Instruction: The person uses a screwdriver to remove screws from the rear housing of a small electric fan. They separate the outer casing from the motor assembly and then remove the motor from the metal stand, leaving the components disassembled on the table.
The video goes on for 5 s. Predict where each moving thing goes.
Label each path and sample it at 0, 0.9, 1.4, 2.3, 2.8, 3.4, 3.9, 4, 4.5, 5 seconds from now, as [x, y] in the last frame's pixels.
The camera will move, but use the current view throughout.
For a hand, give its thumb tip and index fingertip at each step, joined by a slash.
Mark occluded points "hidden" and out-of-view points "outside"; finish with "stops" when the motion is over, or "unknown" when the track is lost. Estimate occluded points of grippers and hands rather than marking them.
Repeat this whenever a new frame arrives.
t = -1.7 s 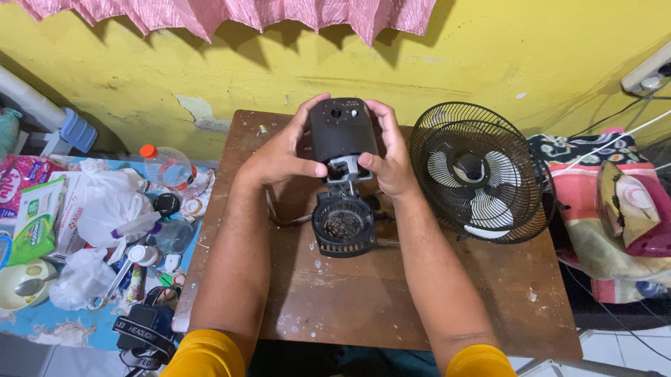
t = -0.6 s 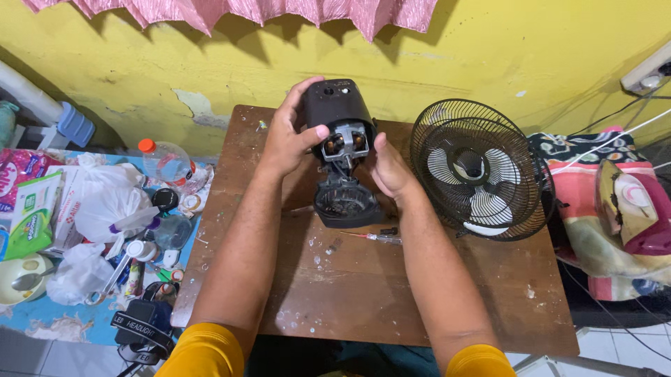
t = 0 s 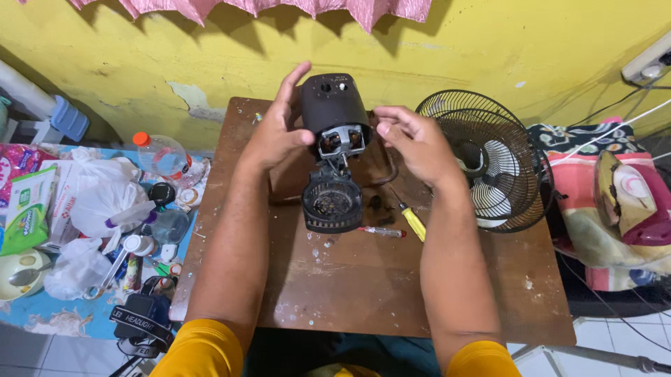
black fan motor housing with metal stand: [334, 111] [340, 115] [311, 115] [283, 130] [290, 139] [281, 150] [252, 133] [248, 127] [268, 134] [284, 132]
yellow-handled screwdriver: [410, 218] [403, 204] [399, 195] [389, 162] [395, 166] [406, 144] [382, 173] [382, 171] [372, 193] [376, 194]
left hand: [310, 142]/[304, 69] [324, 168]/[335, 160] [310, 167]/[318, 155] [305, 165]/[299, 150] [311, 168]/[300, 145] [283, 178]/[288, 160] [267, 173]/[270, 147] [266, 167]/[267, 143] [266, 161]/[267, 150] [285, 159]/[281, 143]
right hand: [379, 128]/[373, 112] [420, 223]/[417, 224] [395, 205]/[403, 193] [369, 161]/[383, 163] [372, 160]/[389, 171] [379, 140]/[384, 151] [365, 172]/[372, 182] [367, 173]/[370, 181] [360, 200]/[368, 185] [369, 201]/[373, 187]

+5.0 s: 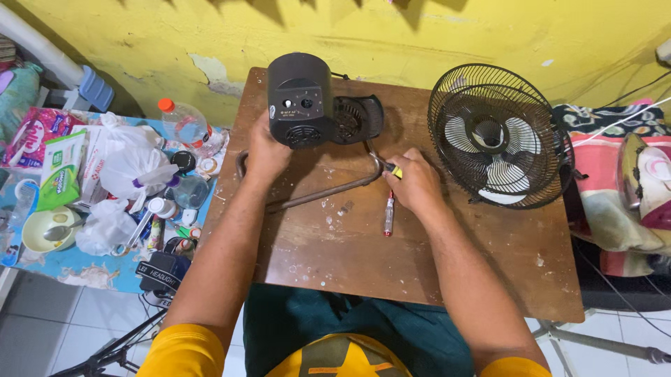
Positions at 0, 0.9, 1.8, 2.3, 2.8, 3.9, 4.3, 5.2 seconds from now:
black fan motor housing with metal stand: [301, 101] [299, 99] [301, 89] [295, 70] [294, 64] [298, 67] stops
yellow-handled screwdriver: [392, 169] [330, 197] [326, 173] [323, 151] [320, 130] [325, 131] [331, 132] [340, 114]
left hand: [300, 129]/[297, 111] [258, 92]/[282, 66] [255, 65]/[277, 50] [249, 38]/[282, 37] [250, 35]/[284, 33] [252, 42]/[279, 39] [256, 48]/[277, 44] [257, 42]/[280, 38]
right hand: [385, 176]/[390, 162] [324, 191]/[326, 202] [336, 156]/[313, 175] [332, 138]/[307, 151] [330, 119]/[305, 131] [330, 116]/[315, 134] [320, 120]/[332, 142] [328, 109]/[346, 105]

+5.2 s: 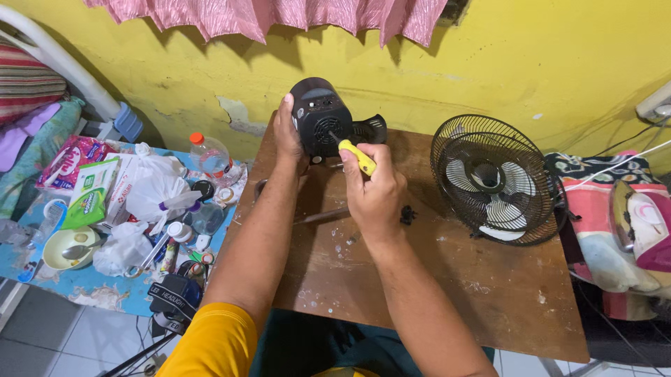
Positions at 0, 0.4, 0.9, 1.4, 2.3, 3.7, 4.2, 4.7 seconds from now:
yellow-handled screwdriver: [354, 155] [352, 152] [348, 155] [345, 156] [346, 147] [342, 139] [343, 143] [343, 148]
right hand: [345, 151]/[360, 149] [343, 152]/[352, 142] [340, 153]/[351, 147] [335, 156]/[350, 152] [338, 144]/[351, 137] [341, 143]/[356, 114] [339, 151]/[352, 125] [340, 147]/[349, 123]

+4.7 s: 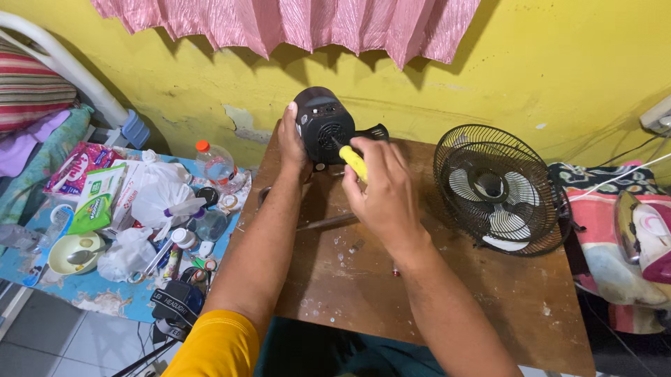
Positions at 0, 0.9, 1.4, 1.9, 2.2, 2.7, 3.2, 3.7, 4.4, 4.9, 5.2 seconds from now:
yellow-handled screwdriver: [351, 159] [353, 162] [351, 166] [352, 168] [350, 171] [353, 174] [353, 181] [341, 200] [348, 210] [334, 210] [343, 213]
left hand: [288, 107]/[306, 105] [288, 106]/[306, 105] [288, 107]/[306, 105] [287, 109]/[304, 107] [287, 108]/[304, 106] [287, 112]/[303, 107] [287, 112]/[302, 106] [288, 117]/[303, 108] [291, 120]/[303, 106] [298, 138]/[302, 93] [322, 172]/[303, 84]
right hand: [348, 158]/[357, 135] [346, 169]/[360, 149] [346, 169]/[352, 152] [347, 175]/[355, 152] [349, 176]/[351, 154] [346, 183]/[355, 163] [345, 187]/[348, 171] [335, 215]/[324, 193] [339, 190]/[339, 206] [333, 188]/[329, 198] [331, 189]/[334, 198]

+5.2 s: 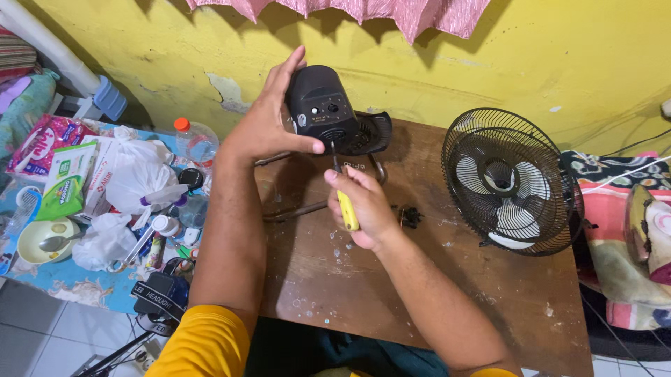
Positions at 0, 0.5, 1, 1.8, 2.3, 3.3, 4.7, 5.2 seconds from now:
left hand: [322, 153]/[301, 47] [321, 151]/[298, 45] [319, 150]/[308, 48] [319, 149]/[309, 47] [318, 149]/[308, 48] [320, 153]/[305, 51] [321, 156]/[305, 68] [318, 155]/[305, 70]
right hand: [332, 173]/[334, 183] [337, 172]/[329, 185] [336, 171]/[314, 180] [336, 169]/[314, 176] [337, 170]/[318, 178] [353, 164]/[339, 181] [334, 174]/[340, 183] [340, 173]/[342, 190]

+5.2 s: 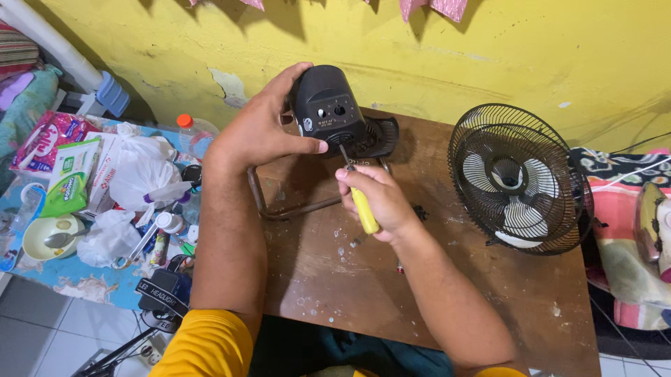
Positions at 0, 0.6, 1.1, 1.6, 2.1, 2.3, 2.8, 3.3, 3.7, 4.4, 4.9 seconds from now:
right hand: [344, 169]/[346, 187] [334, 186]/[340, 201] [338, 175]/[342, 193] [339, 173]/[342, 190] [336, 175]/[342, 190] [357, 162]/[343, 187] [347, 164]/[341, 184] [342, 168]/[343, 178] [329, 182]/[335, 195] [338, 189]/[334, 182] [349, 174]/[333, 166]

